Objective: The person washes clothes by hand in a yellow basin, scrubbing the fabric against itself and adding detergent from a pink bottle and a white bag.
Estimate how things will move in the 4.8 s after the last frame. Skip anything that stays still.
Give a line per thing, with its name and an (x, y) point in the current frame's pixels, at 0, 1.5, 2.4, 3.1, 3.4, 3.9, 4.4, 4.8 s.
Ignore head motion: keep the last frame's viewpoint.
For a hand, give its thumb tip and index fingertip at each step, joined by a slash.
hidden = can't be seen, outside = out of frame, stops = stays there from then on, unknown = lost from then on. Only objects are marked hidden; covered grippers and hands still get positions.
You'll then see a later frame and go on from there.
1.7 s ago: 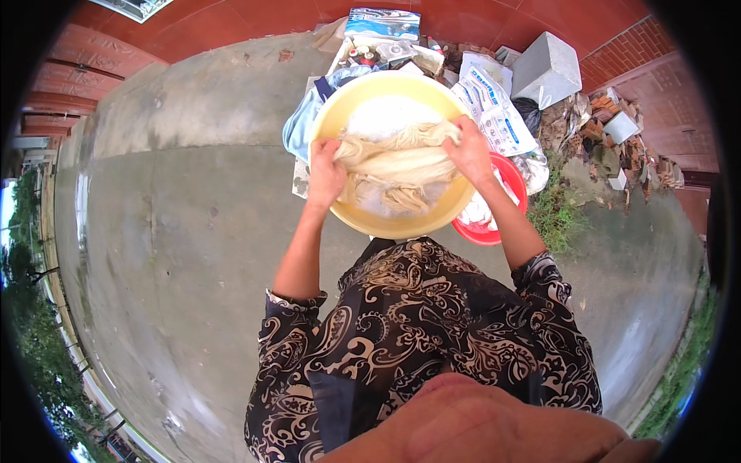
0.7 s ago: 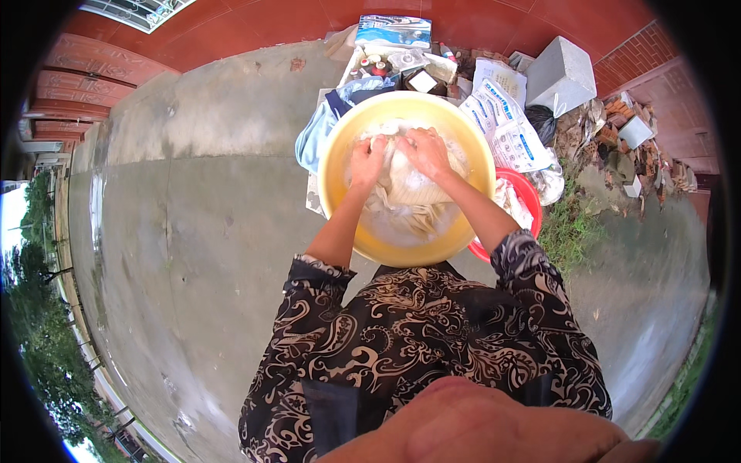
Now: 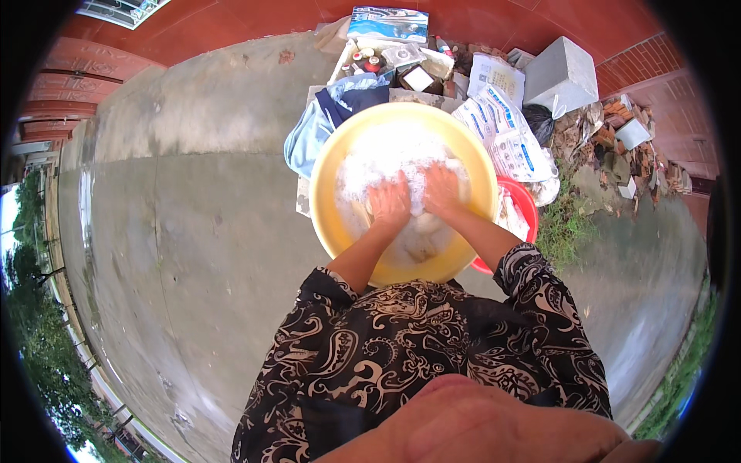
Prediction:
cream-colored garment: (417, 220) (412, 212) (407, 198) (405, 188) (407, 211) (407, 207) (409, 205) (390, 223)
left hand: (406, 190)/(396, 172) (399, 179)/(391, 173) (393, 187)/(375, 170) (380, 166)/(375, 161) (392, 201)/(376, 179) (396, 178)/(391, 171) (375, 181)/(372, 182) (336, 177)/(347, 176)
right hand: (420, 186)/(419, 170) (414, 174)/(420, 165) (401, 189)/(403, 169) (395, 176)/(401, 165) (416, 221)/(415, 203) (410, 180)/(414, 166) (448, 155)/(446, 163) (437, 182)/(438, 163)

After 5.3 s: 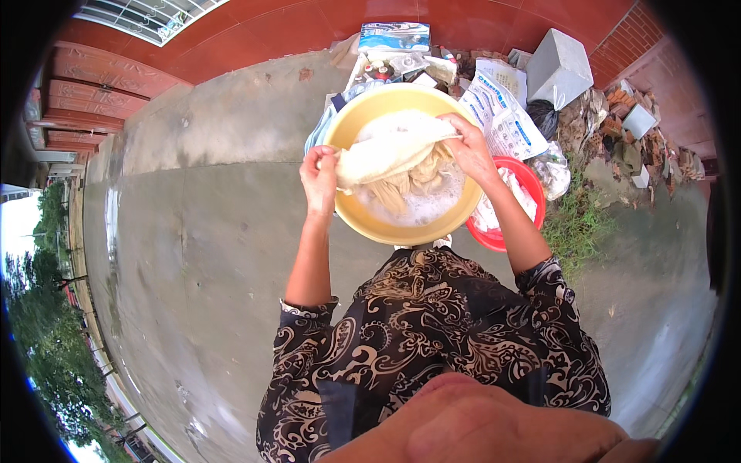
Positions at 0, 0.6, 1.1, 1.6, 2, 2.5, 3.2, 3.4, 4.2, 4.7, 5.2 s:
cream-colored garment: (397, 162) (410, 178) (403, 181) (410, 172) (434, 154) (414, 152) (416, 173) (434, 173) (417, 178) (417, 173) (421, 164)
left hand: (330, 156)/(333, 153) (393, 159)/(383, 157) (368, 169)/(369, 174) (392, 139)/(394, 123) (422, 133)/(434, 127) (356, 118)/(369, 122) (366, 131)/(381, 129) (387, 134)/(406, 138) (390, 136)/(405, 138) (382, 128)/(401, 132) (395, 151)/(395, 149)
right hand: (440, 138)/(434, 123) (403, 151)/(409, 147) (425, 171)/(436, 174) (440, 140)/(433, 139) (453, 88)/(435, 84) (466, 106)/(455, 105) (375, 148)/(377, 148) (392, 133)/(398, 142) (395, 129)/(401, 146) (407, 126)/(407, 133) (422, 116)/(416, 114)

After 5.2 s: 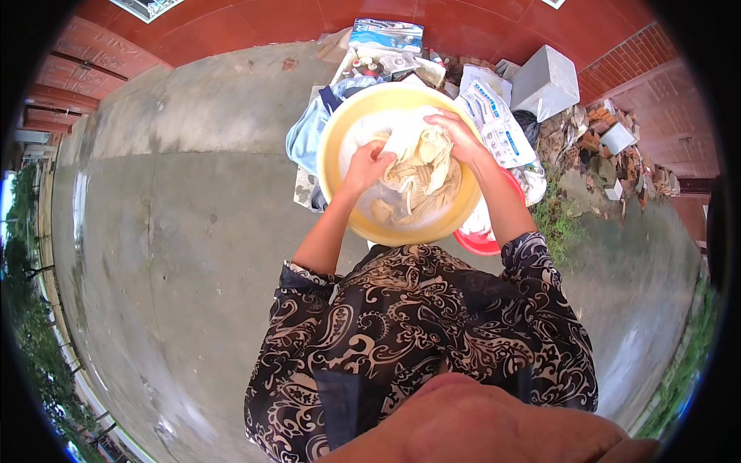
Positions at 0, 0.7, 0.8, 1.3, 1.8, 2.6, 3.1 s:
cream-colored garment: (417, 166) (403, 168) (402, 169) (409, 162) (409, 168) (418, 171) (401, 177)
left hand: (391, 150)/(390, 148) (369, 123)/(363, 120) (377, 129)/(370, 124) (373, 123)/(375, 124) (374, 131)/(390, 132) (377, 134)/(392, 135) (372, 131)/(365, 129)
right hand: (424, 118)/(417, 115) (395, 111)/(401, 101) (387, 120)/(395, 115) (403, 118)/(403, 113) (375, 133)/(382, 136) (376, 135)/(381, 142) (388, 126)/(397, 123)

